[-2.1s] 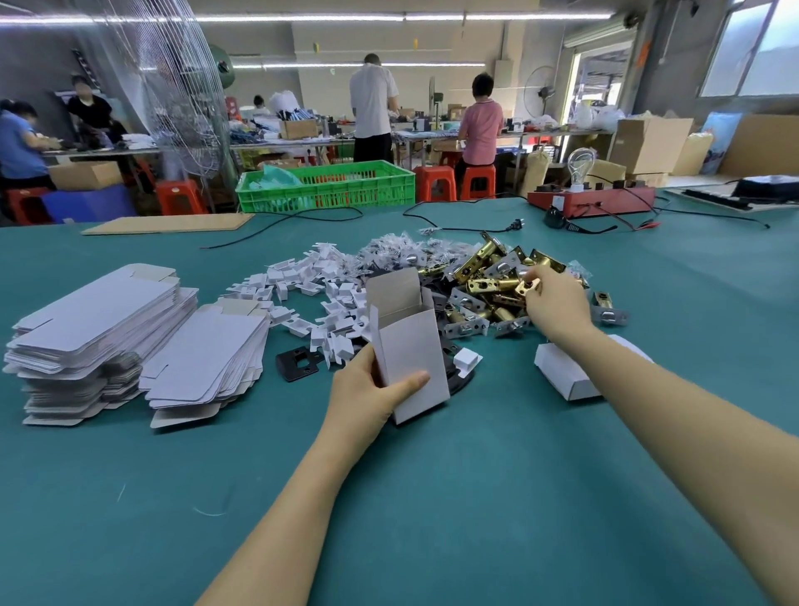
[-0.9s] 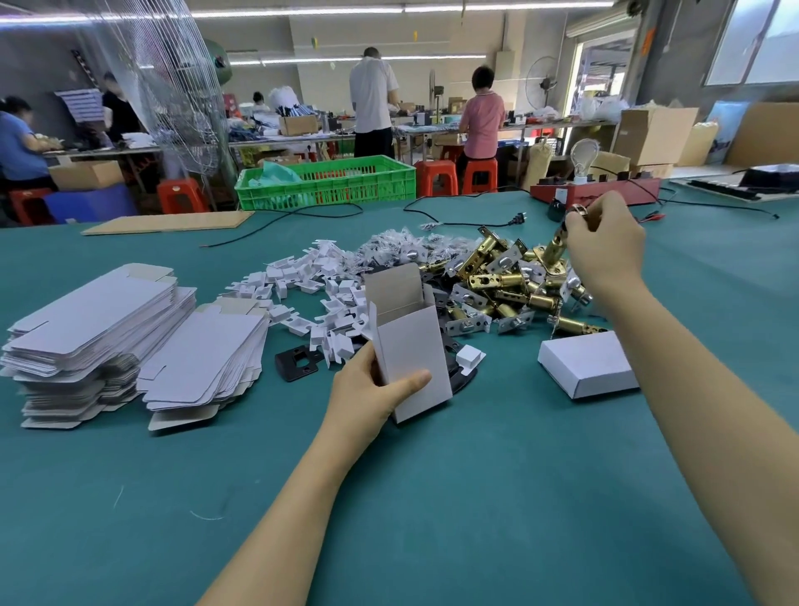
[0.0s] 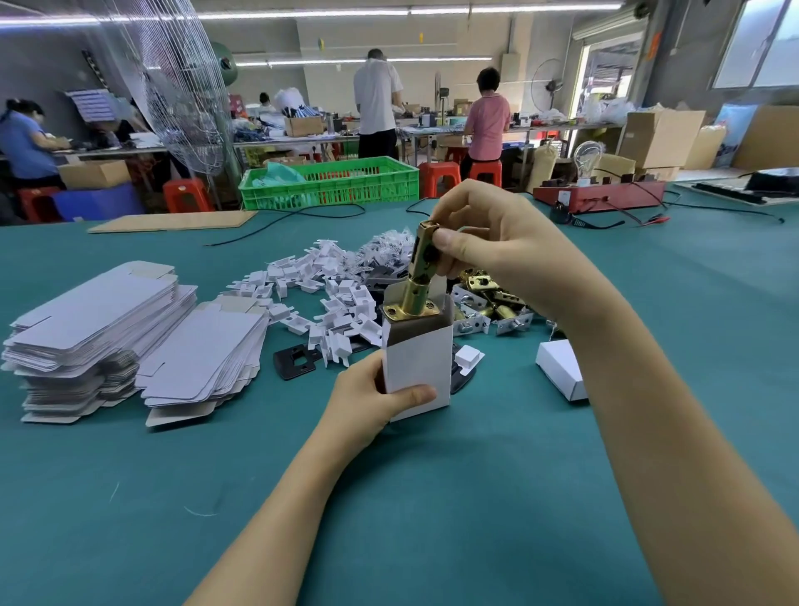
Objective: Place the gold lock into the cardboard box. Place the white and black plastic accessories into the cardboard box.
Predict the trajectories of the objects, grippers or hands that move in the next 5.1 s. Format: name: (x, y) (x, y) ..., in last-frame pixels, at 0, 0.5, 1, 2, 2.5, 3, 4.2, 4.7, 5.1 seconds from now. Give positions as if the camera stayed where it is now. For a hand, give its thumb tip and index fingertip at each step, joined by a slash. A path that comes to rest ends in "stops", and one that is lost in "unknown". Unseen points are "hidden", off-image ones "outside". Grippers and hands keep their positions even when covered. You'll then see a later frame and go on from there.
white cardboard box: (418, 357) (420, 361) (418, 359) (416, 358) (391, 345) (400, 354) (400, 354) (410, 358) (417, 360)
gold lock latch: (419, 272) (425, 288) (421, 299) hidden hidden hidden hidden hidden hidden
white plastic clip: (468, 359) (468, 359) (468, 359) (468, 359) (468, 359) hidden (475, 280) (483, 244) (469, 247)
left hand: (432, 391)/(421, 357) (432, 391)/(422, 356) (431, 389)/(421, 357) (425, 381)/(421, 357) (414, 370)/(397, 347) (417, 365)/(408, 349) (417, 364)/(407, 350) (428, 375)/(418, 356) (433, 381)/(419, 363)
right hand: (437, 239)/(434, 231) (431, 251)/(427, 245) (421, 264)/(421, 262) (432, 295)/(427, 293) (446, 322)/(439, 318) (422, 355)/(429, 360) (474, 271)/(462, 260) (497, 233)/(472, 241) (473, 236)/(459, 212)

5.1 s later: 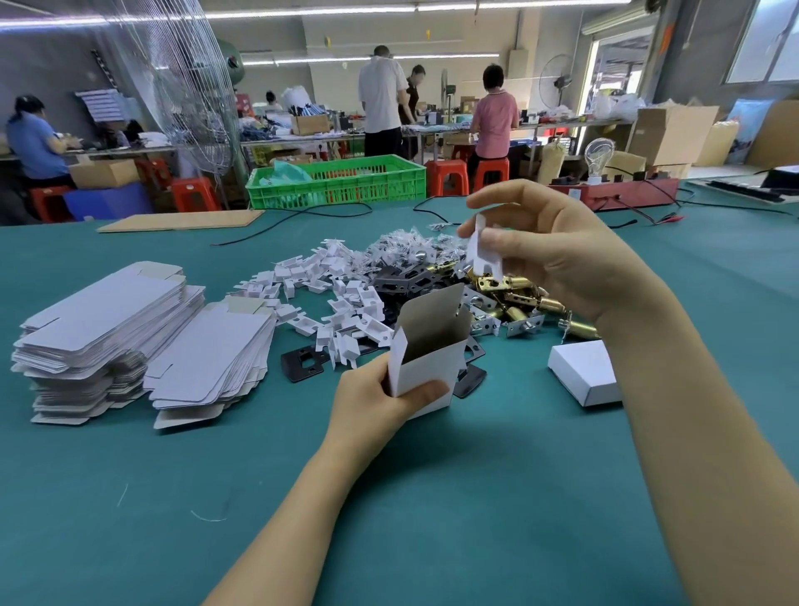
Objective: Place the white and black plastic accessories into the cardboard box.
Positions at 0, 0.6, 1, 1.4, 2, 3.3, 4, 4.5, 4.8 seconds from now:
white cardboard box: (427, 364) (420, 364) (419, 365) (419, 365) (421, 365) (420, 365) (421, 366) (388, 353) (391, 355)
white plastic clip: (483, 250) (437, 299) (411, 323) (421, 322) (429, 309) (412, 327) hidden hidden hidden
left hand: (443, 385)/(429, 367) (438, 375)/(427, 360) (438, 375)/(428, 359) (438, 376)/(428, 365) (439, 374)/(428, 359) (438, 376)/(428, 367) (440, 376)/(429, 362) (404, 353)/(393, 345) (411, 358)/(397, 343)
right hand: (486, 238)/(471, 214) (446, 290)/(436, 280) (418, 314)/(404, 310) (432, 308)/(418, 304) (446, 299)/(429, 293) (423, 316)/(409, 314) (439, 281)/(433, 280) (491, 301)/(496, 305) (480, 315)/(490, 325)

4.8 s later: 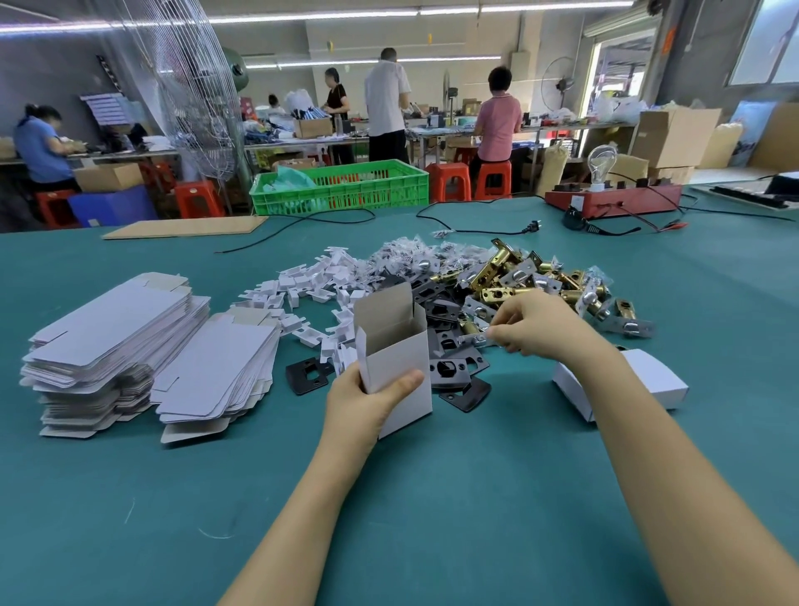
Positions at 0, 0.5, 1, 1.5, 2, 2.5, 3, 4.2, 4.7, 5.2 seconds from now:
white cardboard box: (396, 370) (379, 365) (396, 369) (416, 377) (415, 375) (415, 375) (415, 377) (407, 374) (404, 367) (402, 366)
black strike plate: (449, 372) (447, 363) (473, 324) (487, 295) (485, 290) (480, 264) (412, 326) hidden hidden hidden
left hand: (416, 373)/(402, 358) (394, 358)/(385, 354) (414, 371)/(402, 358) (439, 392)/(424, 366) (433, 389)/(422, 364) (433, 389)/(422, 366) (435, 389)/(425, 362) (430, 382)/(418, 365) (423, 368)/(413, 355) (419, 370)/(409, 352)
right hand: (485, 329)/(494, 339) (433, 385)/(431, 347) (466, 326)/(462, 315) (495, 288)/(506, 277) (512, 291)/(495, 282) (498, 257)/(494, 262) (423, 310)/(423, 311) (484, 277)/(480, 276) (468, 254)/(465, 257) (459, 268)/(458, 283)

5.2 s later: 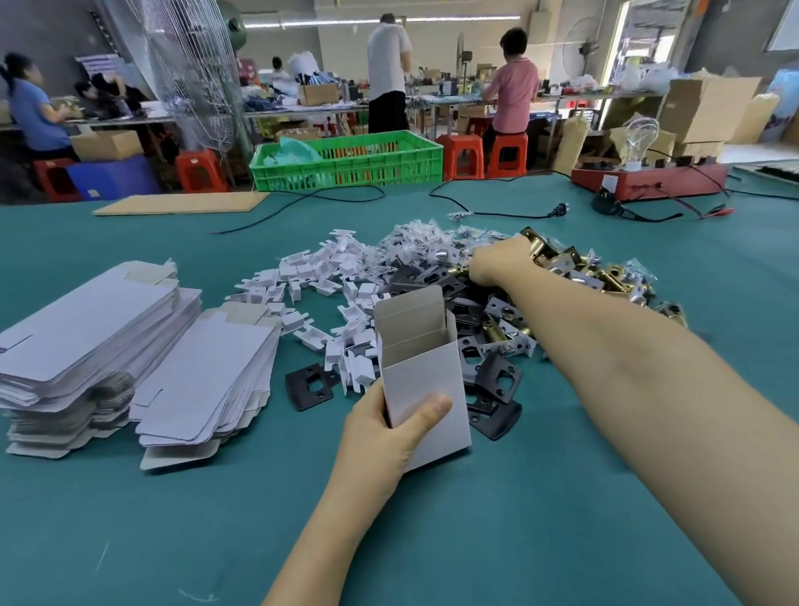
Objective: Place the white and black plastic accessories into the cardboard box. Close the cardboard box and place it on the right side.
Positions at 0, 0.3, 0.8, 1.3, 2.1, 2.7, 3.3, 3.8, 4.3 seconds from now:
white cardboard box: (423, 391) (422, 390) (429, 398) (434, 402) (433, 400) (440, 412) (435, 412) (434, 417) (438, 425)
small clear bag of screws: hidden (468, 235) (506, 289) (442, 351) hidden hidden hidden hidden hidden
left hand: (445, 401)/(431, 372) (443, 401)/(431, 375) (457, 416)/(435, 383) (462, 425)/(445, 392) (466, 421)/(441, 386) (388, 367)/(437, 352) (409, 368)/(421, 355) (403, 364)/(424, 339) (401, 362)/(435, 367)
right hand: (483, 261)/(480, 277) (487, 248)/(481, 257) (522, 293)/(527, 265) (465, 335)/(454, 333) (469, 308)/(463, 293) (477, 351)/(420, 352) (473, 348)/(416, 346) (465, 353)/(444, 328) (489, 363)/(449, 360)

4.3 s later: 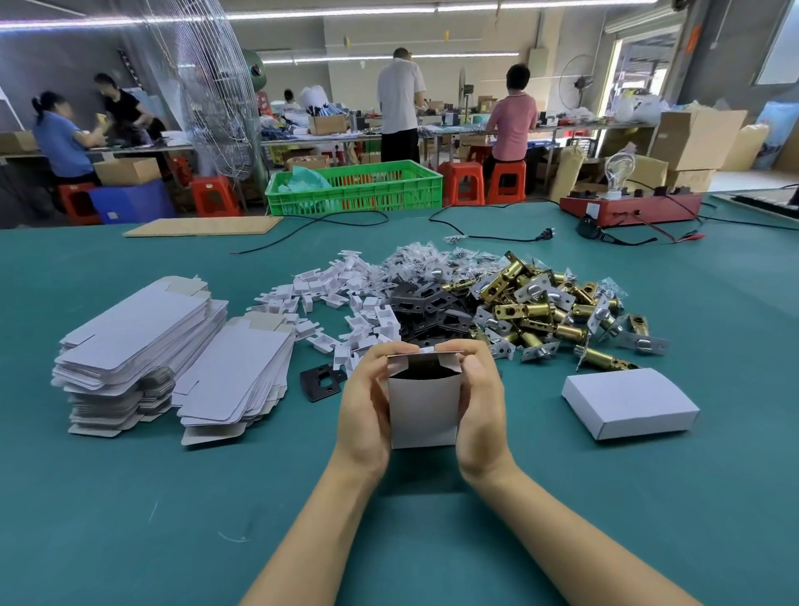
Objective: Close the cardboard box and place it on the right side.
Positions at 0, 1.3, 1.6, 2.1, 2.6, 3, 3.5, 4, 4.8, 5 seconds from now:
white cardboard box: (424, 402) (431, 400) (430, 401) (430, 400) (426, 388) (451, 392) (498, 418) (683, 455) (682, 448) (700, 458)
left hand: (396, 353)/(422, 357) (409, 361)/(419, 342) (404, 360)/(417, 349) (401, 362)/(414, 358) (415, 367)/(409, 336) (427, 385)/(436, 374) (384, 362)/(420, 395) (399, 367)/(416, 396) (372, 395)/(387, 410) (368, 417)/(387, 430)
right hand: (463, 352)/(434, 352) (449, 359)/(439, 344) (447, 360)/(436, 345) (449, 361)/(436, 352) (425, 367)/(431, 342) (453, 359)/(474, 360) (460, 444)/(494, 375) (630, 468)/(686, 428) (617, 447)/(669, 409) (588, 433)/(608, 411)

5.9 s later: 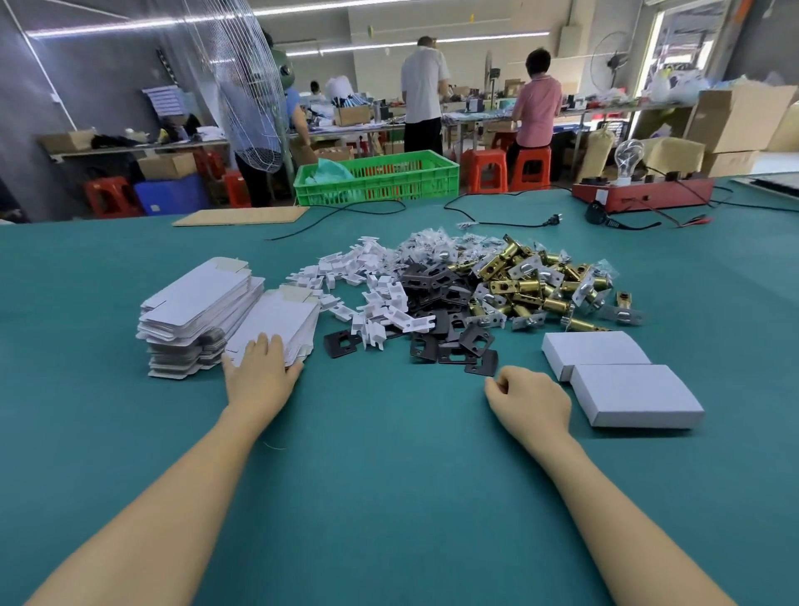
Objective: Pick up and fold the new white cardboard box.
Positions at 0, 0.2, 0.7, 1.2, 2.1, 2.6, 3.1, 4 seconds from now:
white cardboard box blank: (271, 327) (276, 328) (388, 347) (422, 371) (422, 353) (425, 357) (409, 365) (409, 379)
left hand: (296, 355)/(273, 336) (286, 350)/(278, 353) (346, 365)/(359, 382) (388, 401)/(395, 395) (413, 398)/(377, 348) (426, 411)/(410, 368) (405, 392)/(406, 382) (415, 384)/(416, 369)
right hand: (498, 374)/(510, 395) (497, 373)/(509, 396) (490, 365)/(506, 396) (506, 349)/(500, 389) (441, 396)/(457, 336) (457, 413)/(463, 339) (429, 393)/(431, 353) (433, 380)/(427, 358)

